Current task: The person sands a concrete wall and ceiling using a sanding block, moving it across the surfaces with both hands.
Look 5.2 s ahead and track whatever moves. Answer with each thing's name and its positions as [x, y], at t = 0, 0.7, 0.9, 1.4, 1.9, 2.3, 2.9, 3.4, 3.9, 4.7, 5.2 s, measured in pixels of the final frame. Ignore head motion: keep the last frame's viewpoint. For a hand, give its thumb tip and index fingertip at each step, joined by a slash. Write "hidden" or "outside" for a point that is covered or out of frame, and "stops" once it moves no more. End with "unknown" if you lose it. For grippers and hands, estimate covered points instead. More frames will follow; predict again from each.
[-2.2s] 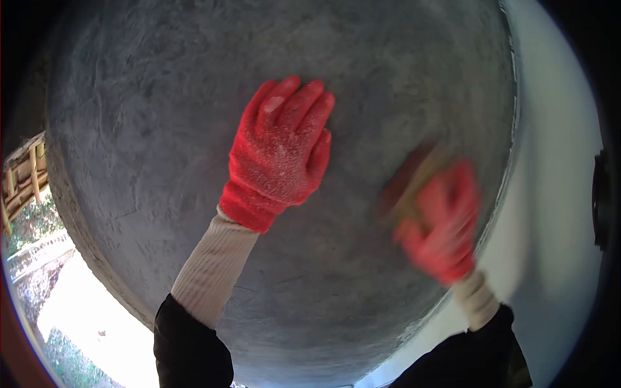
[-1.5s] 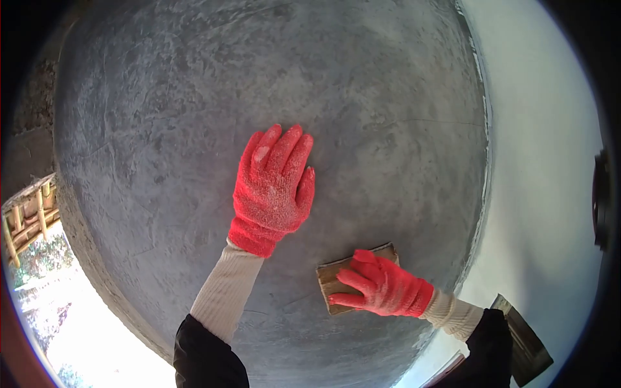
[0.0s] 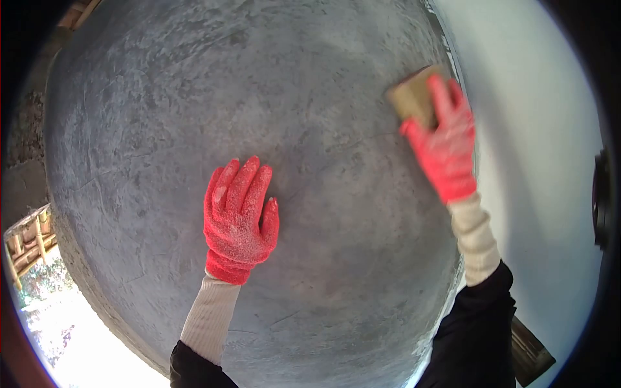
tan sanding block: [421, 97] [276, 102] [355, 12] [247, 67] [197, 69] [245, 37] [277, 133] [323, 119] [368, 102] [380, 228] [378, 292]
left hand: [264, 199]/[265, 167] [308, 240]/[327, 217] [373, 228]/[388, 194] [376, 214]/[378, 177] [375, 212]/[376, 174] [375, 212]/[375, 174] [370, 216]/[370, 178] [284, 202]/[281, 164] [261, 165]/[251, 130] [269, 166]/[267, 135] [268, 168]/[271, 137]
right hand: [404, 131]/[425, 88] [308, 111]/[293, 55] [357, 31]/outside [273, 80]/[258, 35] [218, 74]/[203, 34] [261, 52]/[251, 9] [304, 127]/[274, 83] [346, 140]/[328, 90] [378, 132]/[375, 89] [399, 232]/[384, 210] [387, 300]/[366, 287]

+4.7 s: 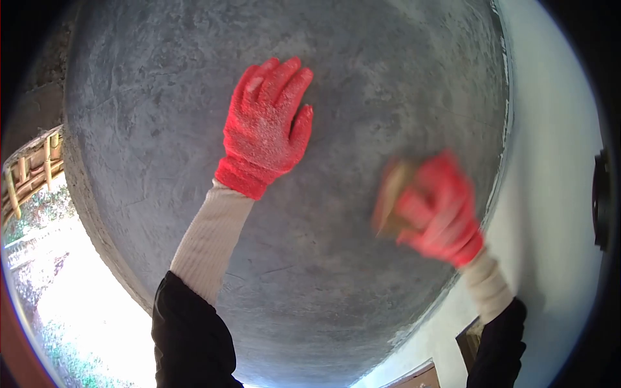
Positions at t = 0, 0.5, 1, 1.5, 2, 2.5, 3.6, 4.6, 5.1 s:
tan sanding block: [400, 198] [378, 267] [338, 282] [346, 284] [369, 290] [400, 298] [407, 298] [460, 198] [467, 187]
left hand: [302, 103]/[309, 70] [301, 105]/[312, 74] [302, 103]/[312, 70] [290, 89]/[302, 57] [291, 100]/[311, 72] [288, 99]/[307, 73] [285, 98]/[303, 74] [304, 208]/[326, 194] [303, 207]/[325, 192]
right hand: [417, 210]/[411, 180] [384, 278]/[368, 258] [329, 287]/[334, 267] [339, 291]/[357, 275] [362, 292]/[389, 284] [382, 298]/[416, 291] [388, 299]/[417, 291] [428, 226]/[470, 198] [435, 216]/[479, 189]

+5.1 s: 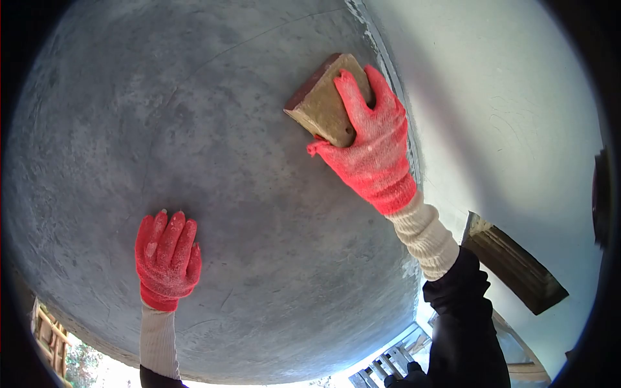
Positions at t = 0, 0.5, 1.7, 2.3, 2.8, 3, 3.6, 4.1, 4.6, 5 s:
tan sanding block: [329, 101] [328, 128] [314, 96] [295, 93] [289, 213] [350, 137] [336, 207] [354, 197] [375, 182] [343, 199]
left hand: [188, 242]/[190, 220] [189, 241]/[188, 219] [187, 240]/[185, 219] [175, 255]/[164, 232] stops
right hand: [318, 158]/[340, 93] [326, 181]/[332, 124] [313, 144]/[327, 81] [292, 138]/[302, 75] [297, 235]/[292, 210] [320, 170]/[341, 129] [315, 239]/[341, 203] [333, 217]/[372, 179] [352, 203]/[391, 165] [328, 227]/[346, 197]

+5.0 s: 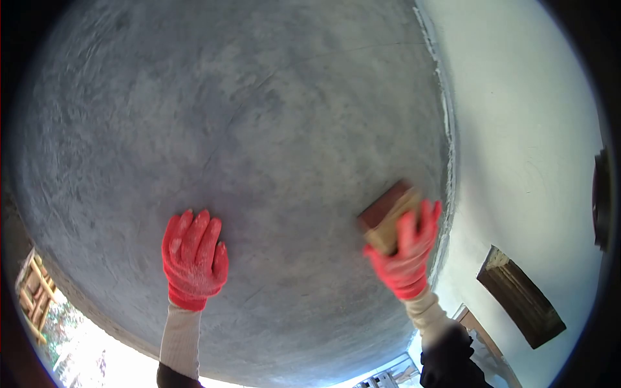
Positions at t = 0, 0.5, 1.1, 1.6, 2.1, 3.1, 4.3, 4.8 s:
tan sanding block: [392, 217] [386, 228] [387, 229] [380, 234] [380, 228] [432, 185] [358, 258] [365, 232]
right hand: [370, 241]/[399, 215] [365, 255]/[386, 228] [367, 257]/[385, 233] [363, 259]/[381, 240] [364, 255]/[381, 232] [397, 215]/[436, 186] [358, 275]/[364, 263] [357, 261]/[368, 240]

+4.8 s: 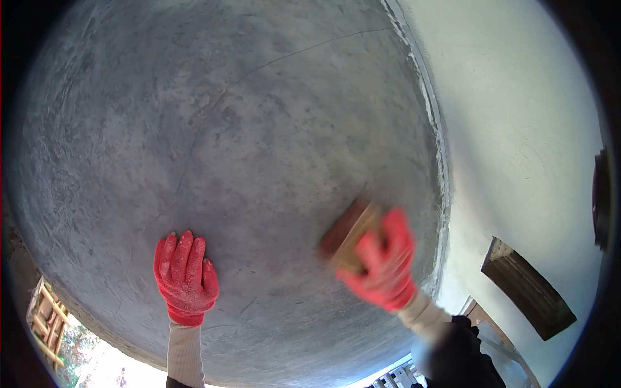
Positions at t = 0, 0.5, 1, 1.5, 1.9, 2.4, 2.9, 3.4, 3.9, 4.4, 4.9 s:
tan sanding block: [353, 237] [328, 265] [337, 234] [303, 253] [401, 161] [355, 206] [349, 220] [328, 252] [335, 258] [344, 285] [361, 223]
right hand: [348, 266]/[354, 246] [341, 277]/[337, 263] [345, 270]/[336, 243] [319, 271]/[308, 255] [370, 206]/[400, 166] [345, 244]/[362, 210] [345, 252]/[349, 229] [329, 273]/[327, 258] [346, 276]/[349, 252] [353, 285]/[339, 280] [364, 246]/[349, 240]

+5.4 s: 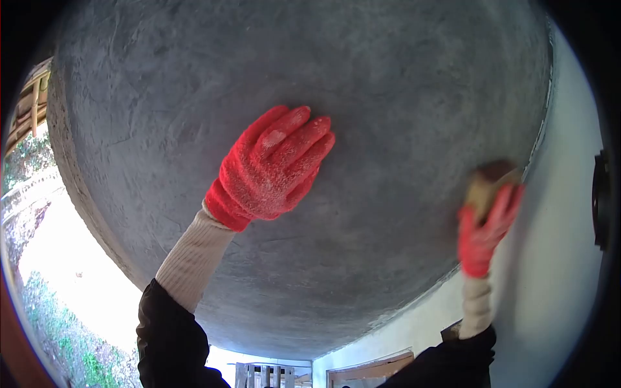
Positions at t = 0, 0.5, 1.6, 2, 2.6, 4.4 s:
tan sanding block: [491, 189] [507, 178] [501, 173] [370, 260] [371, 218] [432, 154]
left hand: [303, 158]/[326, 135] [304, 158]/[329, 137] [304, 159]/[329, 138] [303, 159]/[327, 138] [302, 161]/[328, 138] [407, 174]/[454, 139]
right hand: [458, 212]/[494, 191] [480, 193]/[517, 174] [478, 193]/[504, 175] [377, 262]/[360, 263] [383, 235]/[372, 218] [464, 225]/[482, 202]

